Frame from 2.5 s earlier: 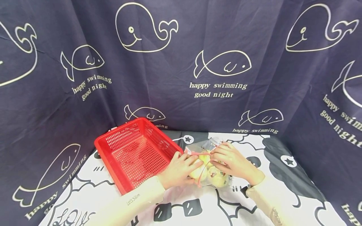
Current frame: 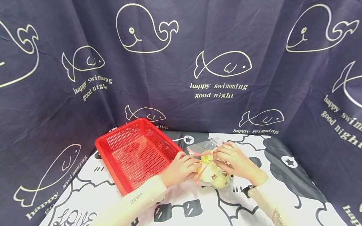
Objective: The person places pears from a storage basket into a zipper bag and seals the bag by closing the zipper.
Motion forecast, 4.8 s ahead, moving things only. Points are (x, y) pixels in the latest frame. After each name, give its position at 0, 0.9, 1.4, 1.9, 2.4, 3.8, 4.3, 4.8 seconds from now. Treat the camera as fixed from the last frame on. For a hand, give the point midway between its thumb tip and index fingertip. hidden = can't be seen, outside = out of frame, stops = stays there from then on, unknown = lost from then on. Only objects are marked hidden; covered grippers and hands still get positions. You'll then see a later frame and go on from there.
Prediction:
clear zipper bag of pears with red seal: (212, 166) (212, 166) (211, 167) (211, 166) (212, 167) (203, 168) (202, 171) (201, 177)
left hand: (202, 170) (194, 172) (193, 179) (191, 178) (192, 174) (187, 153) (193, 156) (195, 161)
right hand: (217, 161) (218, 161) (218, 161) (219, 160) (225, 156) (233, 150) stops

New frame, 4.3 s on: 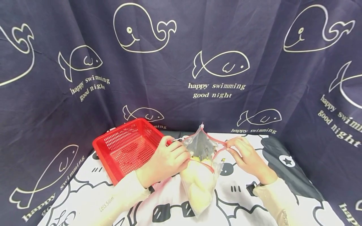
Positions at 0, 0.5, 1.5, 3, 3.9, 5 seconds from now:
clear zipper bag of pears with red seal: (201, 171) (199, 177) (199, 179) (196, 179) stops
left hand: (191, 156) (193, 161) (190, 168) (196, 136) (192, 132) (190, 132)
right hand: (231, 150) (229, 151) (228, 152) (229, 152) (225, 153) (214, 172)

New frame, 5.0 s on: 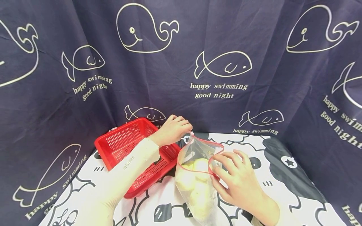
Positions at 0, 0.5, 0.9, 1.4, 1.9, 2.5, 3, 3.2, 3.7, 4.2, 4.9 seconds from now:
clear zipper bag of pears with red seal: (198, 178) (203, 175) (207, 172) (207, 168) (207, 162) (205, 161) (204, 161) (203, 161) (200, 163) (199, 167) (198, 166)
left hand: (192, 132) (187, 132) (183, 136) (179, 141) (175, 142) stops
right hand: (216, 172) (237, 166) (247, 159) (249, 150) (248, 142) (246, 144) (235, 141) (221, 141) (196, 142) (184, 142) (181, 143)

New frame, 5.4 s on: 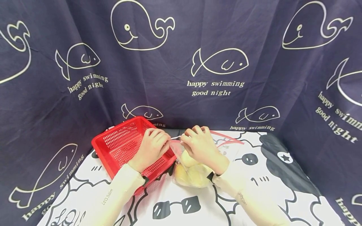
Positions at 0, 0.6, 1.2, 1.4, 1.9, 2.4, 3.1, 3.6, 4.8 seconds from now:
clear zipper bag of pears with red seal: (197, 162) (199, 161) (202, 162) (203, 162) (203, 161) (203, 161) (202, 162) (202, 162) (204, 167)
left hand: (172, 140) (171, 140) (169, 140) (169, 140) (169, 140) (169, 140) (168, 142) (168, 143) (177, 151)
right hand: (186, 142) (196, 144) (214, 144) (218, 144) (228, 144) (235, 144) (242, 145) (242, 145) (242, 150)

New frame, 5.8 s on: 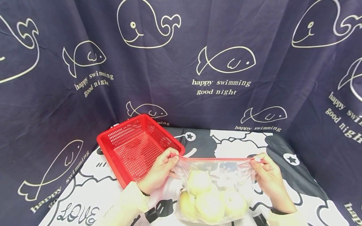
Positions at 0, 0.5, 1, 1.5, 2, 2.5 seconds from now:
clear zipper bag of pears with red seal: (215, 191) (213, 185) (213, 176) (212, 171) stops
left hand: (183, 159) (185, 153) (187, 144) (188, 139) (189, 139) (186, 140)
right hand: (256, 163) (250, 158) (247, 149) (241, 145) (239, 144) (238, 147)

